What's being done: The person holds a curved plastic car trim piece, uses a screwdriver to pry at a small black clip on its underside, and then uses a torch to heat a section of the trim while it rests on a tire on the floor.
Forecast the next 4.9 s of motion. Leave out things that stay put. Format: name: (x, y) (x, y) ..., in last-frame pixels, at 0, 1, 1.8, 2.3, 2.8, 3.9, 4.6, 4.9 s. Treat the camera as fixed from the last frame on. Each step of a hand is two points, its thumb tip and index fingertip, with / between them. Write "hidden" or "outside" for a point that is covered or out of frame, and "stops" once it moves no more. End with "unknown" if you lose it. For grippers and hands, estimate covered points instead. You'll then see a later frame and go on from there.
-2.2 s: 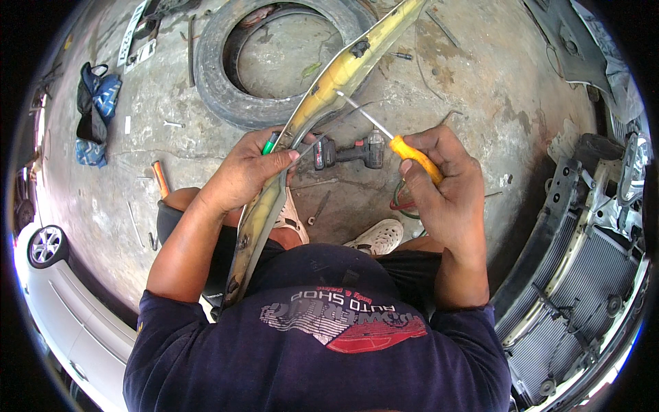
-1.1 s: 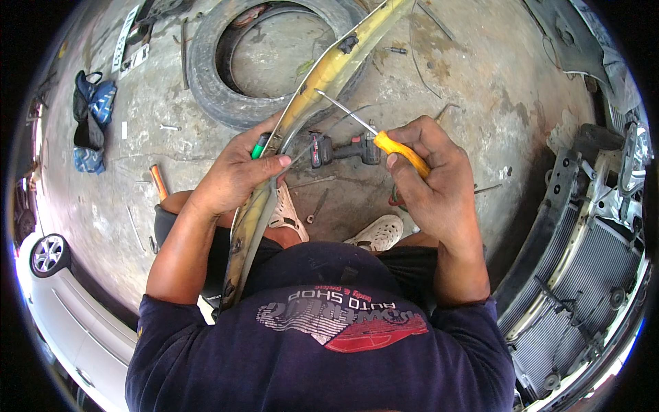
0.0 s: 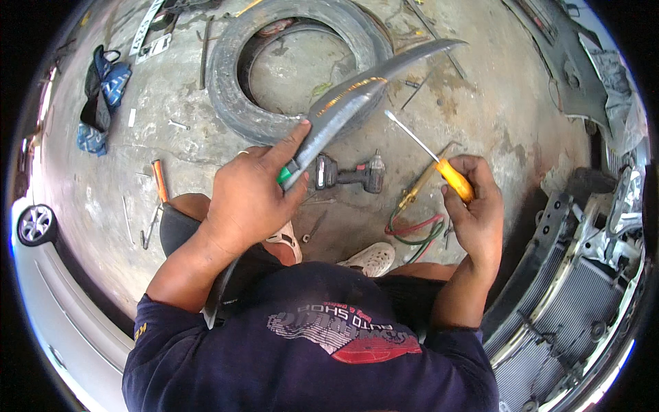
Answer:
curved plastic car trim piece: (307, 152) (325, 148) (301, 130) (309, 133) (311, 134) (305, 132) (307, 132) (310, 126)
yellow-handled screwdriver: (443, 167) (440, 168) (430, 163) (433, 159) (429, 159) (434, 158) (434, 157) (443, 159)
green lighter: (285, 174) (292, 191) (249, 172) (254, 180) (257, 180) (251, 177) (254, 177) (256, 171)
thin grey plastic welding rod: (412, 96) (432, 76) (274, 196) (308, 190) (309, 191) (286, 203) (286, 205) (297, 187)
left hand: (296, 177)/(303, 123) (305, 192)/(305, 129) (277, 198)/(299, 142) (284, 213)/(300, 140) (290, 210)/(303, 141) (285, 206)/(296, 136) (289, 205)/(298, 137) (293, 195)/(300, 135)
right hand: (449, 189)/(452, 168) (445, 192)/(450, 170) (437, 190)/(443, 161) (439, 187)/(443, 162) (434, 187)/(438, 161) (439, 190)/(445, 161) (439, 190)/(447, 162) (451, 187)/(455, 163)

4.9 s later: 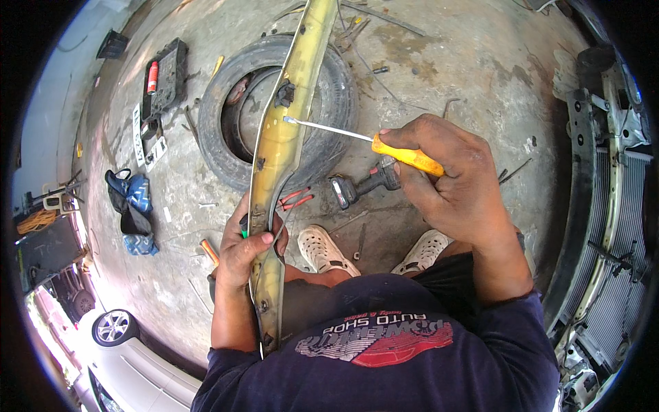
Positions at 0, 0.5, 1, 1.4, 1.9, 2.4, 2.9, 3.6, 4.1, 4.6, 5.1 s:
yellow-handled screwdriver: (378, 143) (371, 145) (368, 147) (366, 146) (365, 152) (356, 158) (351, 163) (349, 167) (347, 170) (351, 172) (341, 186)
left hand: (273, 237)/(273, 183) (272, 242)/(269, 183) (274, 244)/(269, 183) (272, 240)/(269, 181) (272, 233)/(264, 177) stops
right hand: (407, 163)/(389, 141) (397, 172)/(382, 144) (393, 168)/(377, 144) (394, 165)/(379, 144) (387, 171)/(378, 152) (378, 178)/(372, 157) (372, 179)/(365, 163) (371, 182)/(364, 165) (363, 190)/(369, 173) (372, 189)/(368, 172) (363, 200)/(353, 185)

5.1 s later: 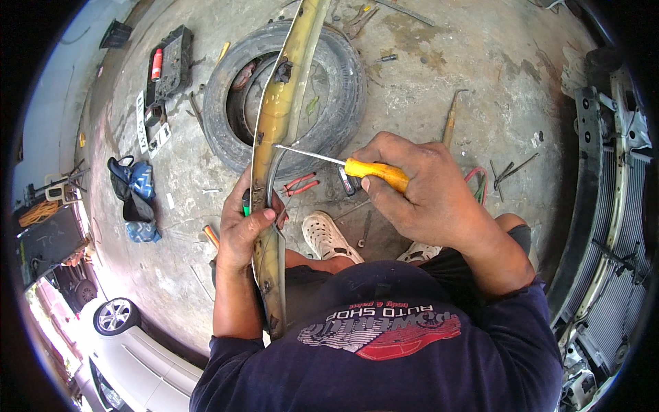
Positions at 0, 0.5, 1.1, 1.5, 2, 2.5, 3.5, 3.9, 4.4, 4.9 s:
curved plastic car trim piece: (266, 157) (266, 157) (264, 160) (176, 155) (175, 139) (230, 123) (196, 77) hidden hidden hidden
yellow-handled screwdriver: (351, 166) (351, 165) (361, 158) (463, 94) (386, 142) (367, 114) (367, 114) (367, 114) (367, 114) hidden
green lighter: (246, 206) (246, 207) (245, 209) (170, 195) (168, 176) (215, 157) (150, 146) hidden hidden hidden
thin grey plastic welding rod: (282, 211) (281, 213) (250, 217) (230, 220) (207, 182) hidden hidden hidden hidden hidden
left hand: (274, 212)/(268, 159) (273, 217)/(267, 158) (274, 213)/(262, 160) (194, 185)/(175, 167) (186, 172)/(161, 161) (233, 158)/(206, 148) (184, 156)/(144, 139) unknown
right hand: (374, 180)/(365, 164) (370, 176)/(364, 164) (381, 173)/(376, 152) (473, 113)/(465, 99) (410, 138)/(399, 123) (498, 172)/(492, 187) (513, 265)/(512, 266) unknown

